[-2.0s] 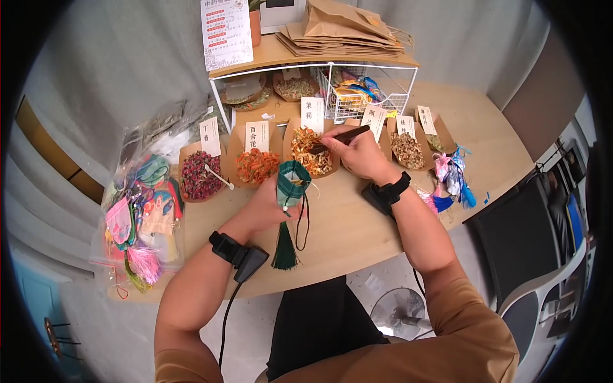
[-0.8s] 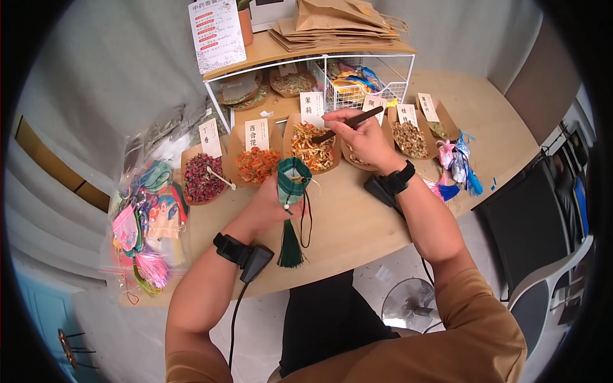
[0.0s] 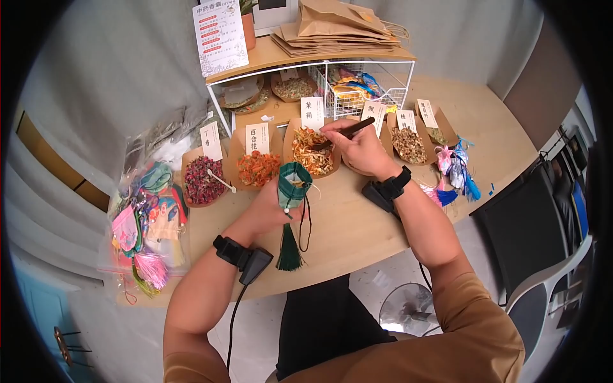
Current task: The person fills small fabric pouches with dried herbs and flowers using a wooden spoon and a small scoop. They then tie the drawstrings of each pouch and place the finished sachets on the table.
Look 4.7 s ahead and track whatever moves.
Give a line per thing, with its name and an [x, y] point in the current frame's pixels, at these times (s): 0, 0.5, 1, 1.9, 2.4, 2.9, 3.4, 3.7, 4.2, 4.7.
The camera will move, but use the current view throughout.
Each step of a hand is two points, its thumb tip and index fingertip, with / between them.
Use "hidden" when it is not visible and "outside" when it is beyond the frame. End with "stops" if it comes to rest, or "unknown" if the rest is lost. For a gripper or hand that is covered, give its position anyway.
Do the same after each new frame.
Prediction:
dark wooden spoon: [344, 134] [350, 128] [356, 135] [345, 132] [334, 144] [340, 138] [333, 144] [339, 138] [334, 145] [335, 142]
right hand: [330, 132]/[323, 131] [336, 126]/[329, 123] [344, 132]/[335, 127] [329, 131]/[329, 134] [321, 149]/[321, 148] [326, 140]/[323, 139] [323, 148]/[322, 147] [328, 141]/[321, 137] [324, 149]/[320, 145] [324, 145]/[321, 140]

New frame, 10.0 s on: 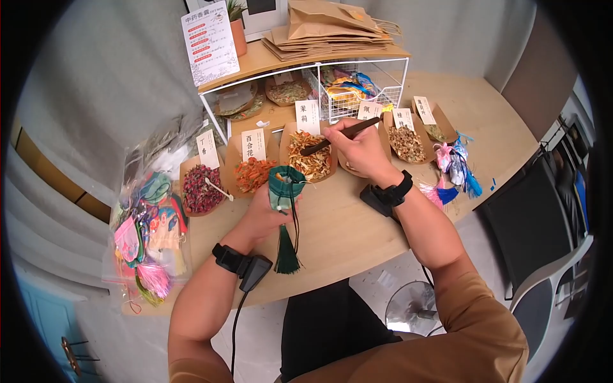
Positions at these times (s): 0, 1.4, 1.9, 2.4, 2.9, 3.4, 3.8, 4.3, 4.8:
dark wooden spoon: [340, 135] [334, 141] [330, 156] [346, 124] [339, 136] [336, 143] [338, 143] [344, 133] [341, 141]
right hand: [324, 134]/[326, 141] [329, 132]/[317, 130] [314, 160]/[314, 160] [335, 119]/[337, 124] [326, 138]/[330, 139] [322, 146]/[325, 148] [324, 142]/[322, 134] [328, 131]/[324, 121] [333, 136]/[321, 128]

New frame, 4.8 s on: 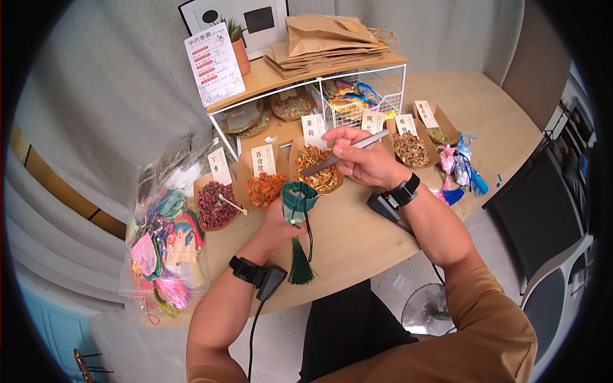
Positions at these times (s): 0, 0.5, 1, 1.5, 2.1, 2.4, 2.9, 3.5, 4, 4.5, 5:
right hand: [337, 149]/[326, 142] [332, 145]/[332, 147] [333, 155]/[335, 155] [330, 157]/[334, 158] [330, 161]/[334, 161] [330, 163]/[335, 162] [330, 151]/[330, 152] [334, 147]/[328, 144] [334, 147]/[335, 148] [336, 152]/[339, 151] [332, 157]/[339, 156]

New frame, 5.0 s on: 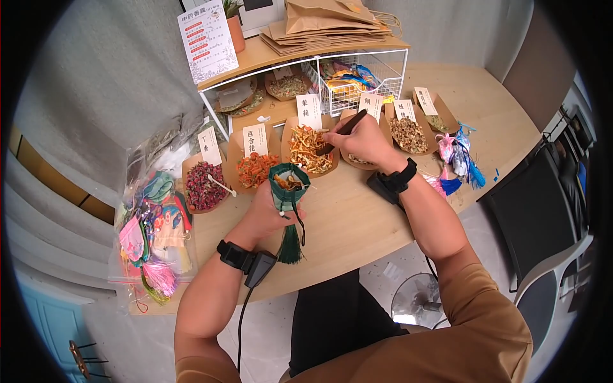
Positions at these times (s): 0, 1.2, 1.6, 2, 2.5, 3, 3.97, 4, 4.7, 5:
dark wooden spoon: [343, 132] [335, 153] [348, 123] [342, 133] [343, 131] [343, 134] [344, 131] [343, 133] [338, 143] [338, 145]
right hand: [327, 138]/[335, 138] [321, 151]/[316, 148] [332, 126]/[334, 126] [327, 138]/[333, 137] [327, 134]/[325, 130] [327, 134]/[322, 131] [327, 136]/[334, 137] [327, 137]/[333, 138] [322, 149]/[329, 152] [322, 150]/[329, 153]

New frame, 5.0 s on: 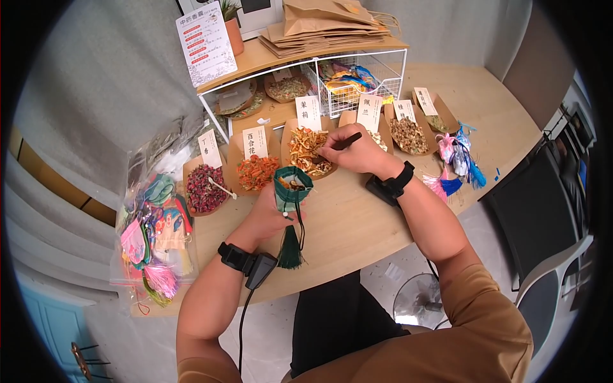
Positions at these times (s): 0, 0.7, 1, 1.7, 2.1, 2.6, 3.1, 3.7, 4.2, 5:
right hand: [322, 152]/[329, 154] [322, 153]/[329, 155] [322, 153]/[329, 155] [321, 154]/[329, 156] [321, 155]/[329, 156] [322, 154]/[328, 156] [323, 155]/[325, 155] [323, 156]/[326, 157] [321, 156]/[326, 157] [323, 139]/[323, 134]

